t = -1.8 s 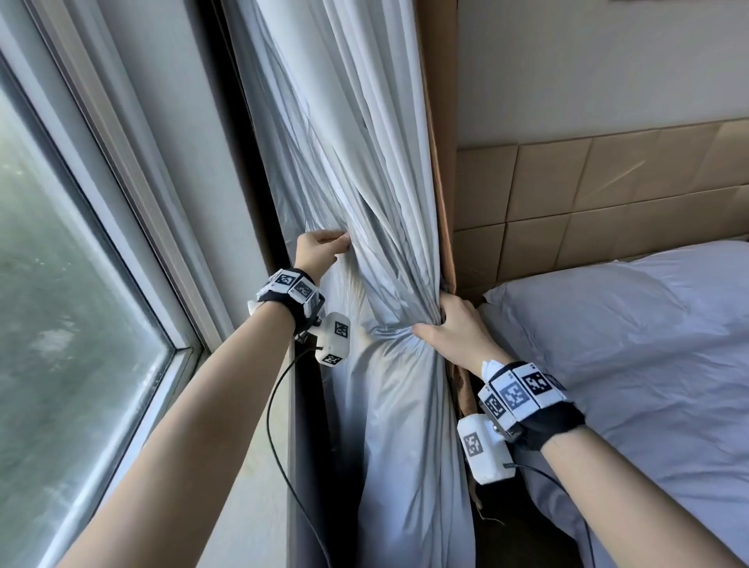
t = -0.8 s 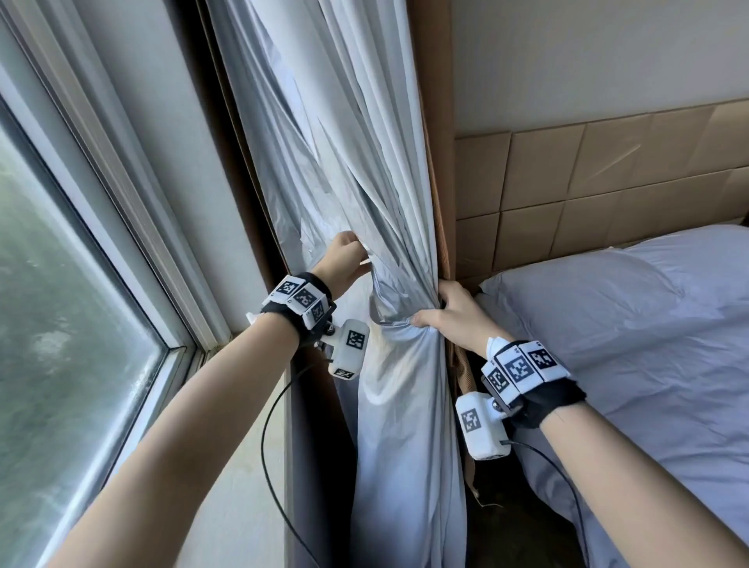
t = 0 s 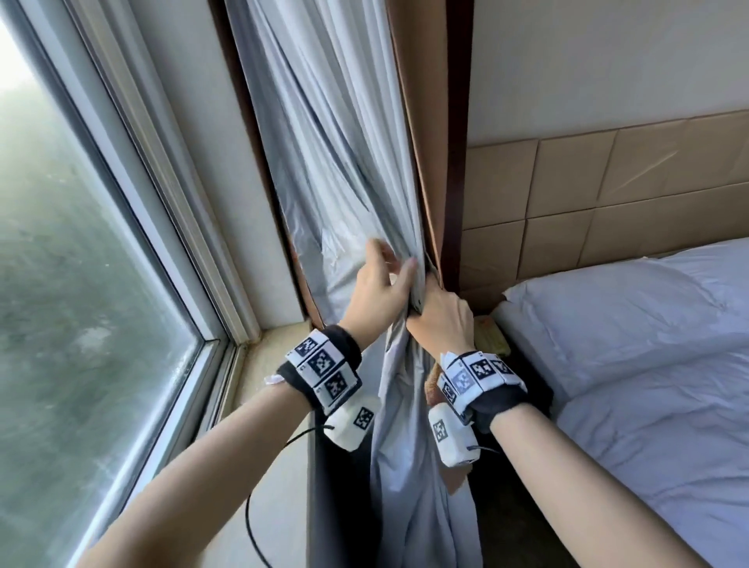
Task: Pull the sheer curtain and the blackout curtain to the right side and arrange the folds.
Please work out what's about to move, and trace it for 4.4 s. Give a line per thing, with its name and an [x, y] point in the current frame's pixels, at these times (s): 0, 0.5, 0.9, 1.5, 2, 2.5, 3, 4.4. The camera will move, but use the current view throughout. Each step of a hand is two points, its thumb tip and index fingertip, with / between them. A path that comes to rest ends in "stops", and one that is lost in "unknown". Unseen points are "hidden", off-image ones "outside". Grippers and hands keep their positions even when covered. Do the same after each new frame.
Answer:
white-grey sheer curtain: [369, 246] [362, 258] [364, 260] [375, 253] [368, 258] [361, 244] [349, 241] [328, 219]
brown blackout curtain: [435, 234] [422, 249] [429, 248] [441, 244] [424, 246] [407, 253] [405, 256] [395, 254]
left hand: [411, 258]/[394, 261] [403, 365]/[416, 312] [322, 288]/[302, 279] [321, 270]/[319, 280] [337, 289]/[329, 282] [398, 276]/[370, 265] [359, 287]/[332, 260] [374, 275]/[357, 293]
right hand: [410, 306]/[422, 285] [376, 303]/[408, 288] [404, 303]/[411, 293] [410, 302]/[417, 291] [404, 294]/[413, 284] [390, 299]/[392, 302] [377, 316]/[359, 287] [388, 364]/[392, 312]

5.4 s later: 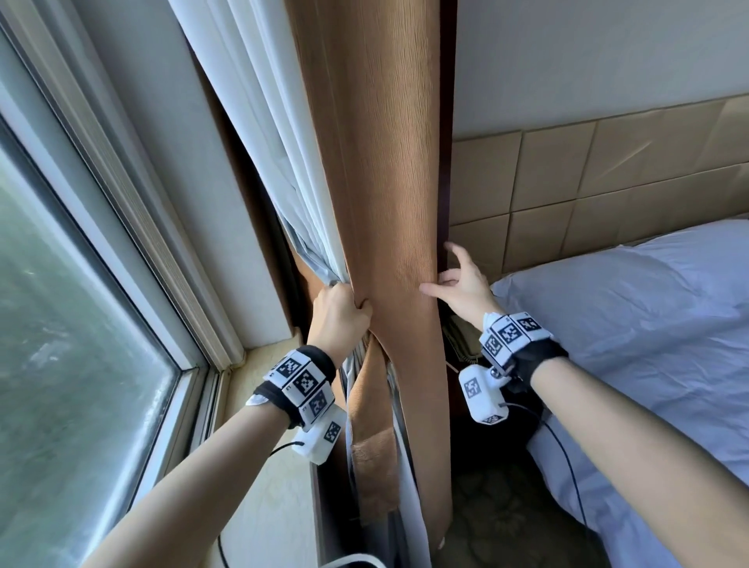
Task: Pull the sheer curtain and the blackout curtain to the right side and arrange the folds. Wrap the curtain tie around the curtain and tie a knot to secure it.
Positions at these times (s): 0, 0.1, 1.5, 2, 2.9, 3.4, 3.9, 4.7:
white-grey sheer curtain: [311, 223] [312, 222] [301, 215] [304, 215] [291, 212] [296, 214] [294, 213] [286, 215]
brown blackout curtain: [392, 263] [395, 262] [381, 244] [378, 250] [362, 245] [370, 252] [376, 266] [347, 260]
left hand: [361, 302]/[352, 313] [362, 299]/[352, 311] [364, 283]/[353, 290] [368, 279]/[359, 293] [347, 299]/[338, 306] [348, 292]/[338, 300] [344, 285]/[337, 292] [341, 284]/[333, 291]
right hand: [420, 288]/[443, 246] [423, 287]/[428, 272] [413, 255]/[431, 214] [394, 310]/[396, 296] [415, 254]/[397, 237] [395, 252]/[403, 224] [420, 289]/[431, 295] [401, 294]/[375, 292]

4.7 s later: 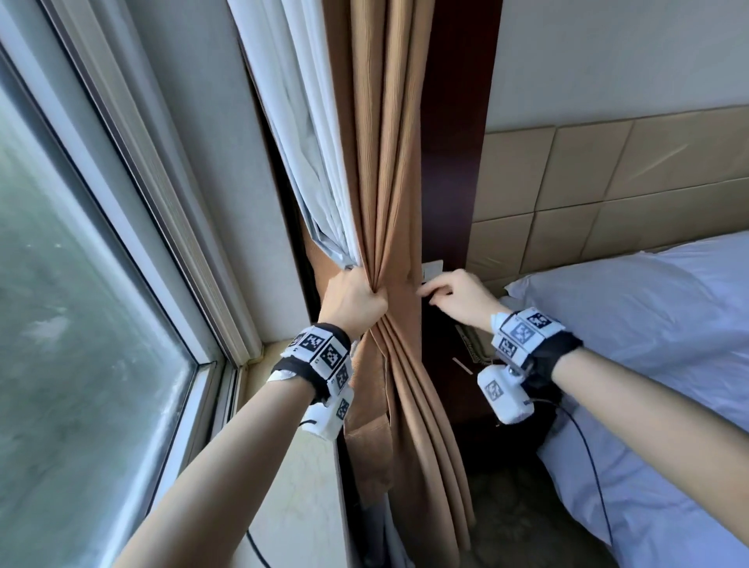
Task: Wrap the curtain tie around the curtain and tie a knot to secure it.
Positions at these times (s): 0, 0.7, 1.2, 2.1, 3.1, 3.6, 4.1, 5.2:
white-grey sheer curtain: [325, 205] [316, 208] [328, 205] [291, 204] [293, 207] [289, 212] [299, 203] [285, 198]
brown blackout curtain: [389, 258] [383, 261] [401, 262] [373, 264] [371, 262] [366, 259] [372, 257] [362, 251]
left hand: [381, 284]/[372, 291] [369, 284]/[360, 291] [392, 270]/[376, 279] [353, 287]/[346, 294] [376, 257]/[349, 292] [354, 290]/[342, 290] [357, 282]/[349, 280] [381, 273]/[355, 267]
right hand: [441, 297]/[413, 294] [413, 259]/[415, 269] [433, 315]/[444, 326] [413, 276]/[439, 229] [377, 315]/[371, 315] [405, 289]/[406, 273] [417, 240]/[447, 194] [378, 314]/[375, 311]

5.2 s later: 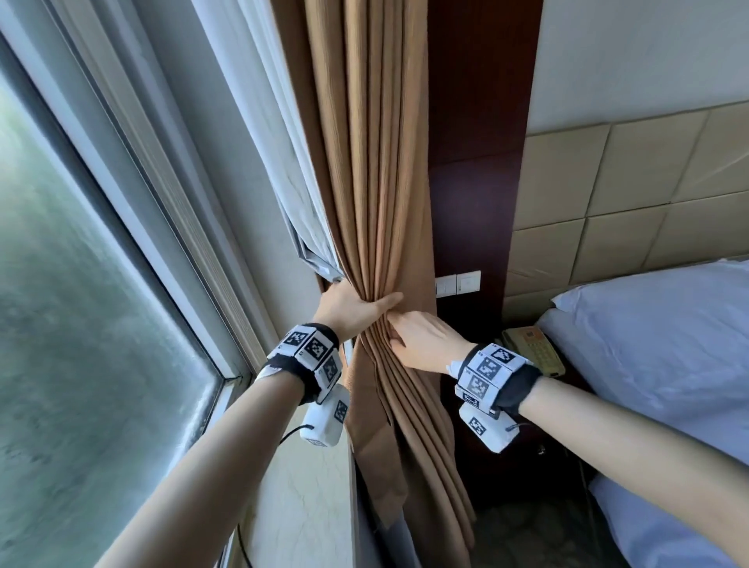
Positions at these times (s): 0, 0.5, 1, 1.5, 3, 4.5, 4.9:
white-grey sheer curtain: [302, 217] [280, 205] [269, 206] [270, 208] [281, 207] [311, 212] [286, 211]
brown blackout curtain: [380, 269] [366, 263] [359, 259] [352, 269] [391, 266] [388, 272] [369, 267]
left hand: [399, 294]/[375, 285] [357, 288]/[342, 270] [349, 286]/[333, 265] [347, 286]/[330, 264] [363, 297]/[341, 279] [420, 294]/[372, 297] [365, 297]/[349, 278]
right hand: [397, 336]/[395, 331] [443, 287]/[438, 263] [405, 274]/[433, 225] [410, 253]/[418, 233] [502, 307]/[495, 252] [410, 343]/[397, 332] [418, 334]/[394, 340]

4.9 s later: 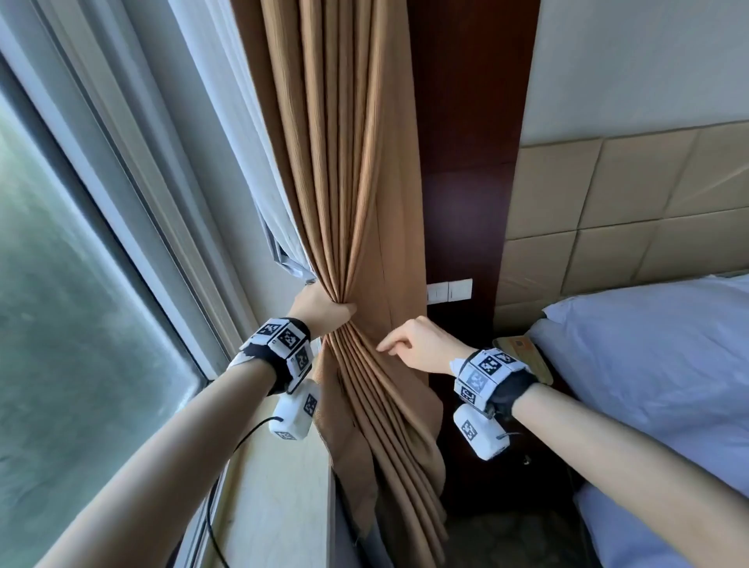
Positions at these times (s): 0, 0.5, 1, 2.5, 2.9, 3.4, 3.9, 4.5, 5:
white-grey sheer curtain: [275, 217] [247, 210] [253, 220] [280, 218] [279, 217] [285, 218] [285, 221] [257, 224] [233, 206]
brown blackout curtain: [357, 275] [343, 267] [341, 281] [360, 271] [356, 270] [364, 273] [358, 276] [341, 272] [327, 274]
left hand: [351, 305]/[337, 285] [328, 307]/[315, 283] [329, 301]/[313, 277] [381, 302]/[360, 290] [360, 309]/[343, 289] [358, 308]/[341, 286] [373, 308]/[353, 294] [338, 322]/[325, 293] [323, 317]/[310, 294]
right hand: [403, 344]/[379, 349] [391, 282]/[425, 238] [400, 280]/[402, 280] [371, 327]/[365, 316] [382, 333]/[361, 321] [413, 327]/[408, 327] [369, 347]/[365, 354] [395, 277]/[422, 254] [372, 236]/[401, 218]

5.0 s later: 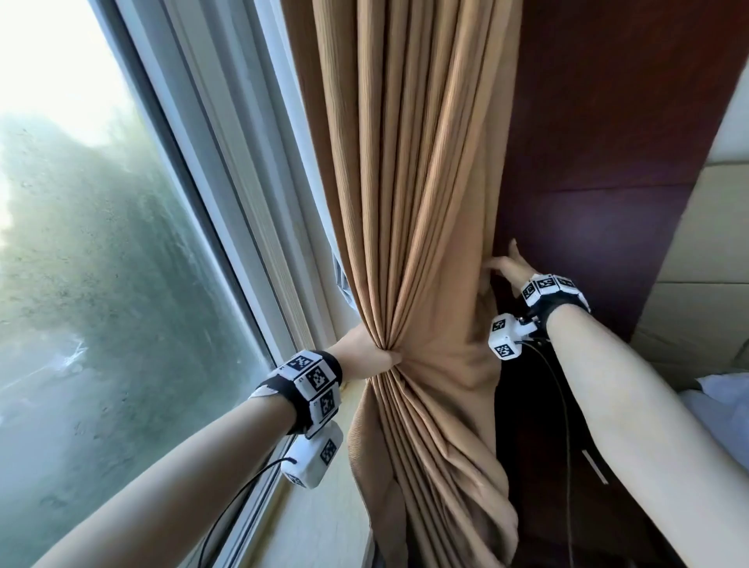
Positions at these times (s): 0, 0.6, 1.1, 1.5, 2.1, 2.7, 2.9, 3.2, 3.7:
white-grey sheer curtain: [325, 223] [347, 241] [376, 246] [375, 242] [341, 242] [339, 246] [343, 244] [358, 244] [389, 255]
brown blackout curtain: [410, 305] [440, 304] [457, 323] [453, 313] [426, 312] [424, 308] [430, 312] [453, 322] [464, 336]
left hand: [396, 352]/[389, 321] [414, 348]/[395, 311] [457, 363]/[436, 331] [488, 361]/[437, 333] [414, 360]/[414, 329] [418, 356]/[403, 318] [419, 355]/[406, 318] [432, 354]/[415, 317] [485, 361]/[451, 332]
right hand: [470, 263]/[511, 244] [567, 302]/[576, 293] [488, 386]/[508, 350] [441, 412]/[455, 365] [511, 315]/[506, 299] [482, 296]/[475, 300] [510, 294]/[499, 296] [575, 345]/[570, 340] [469, 417]/[488, 376]

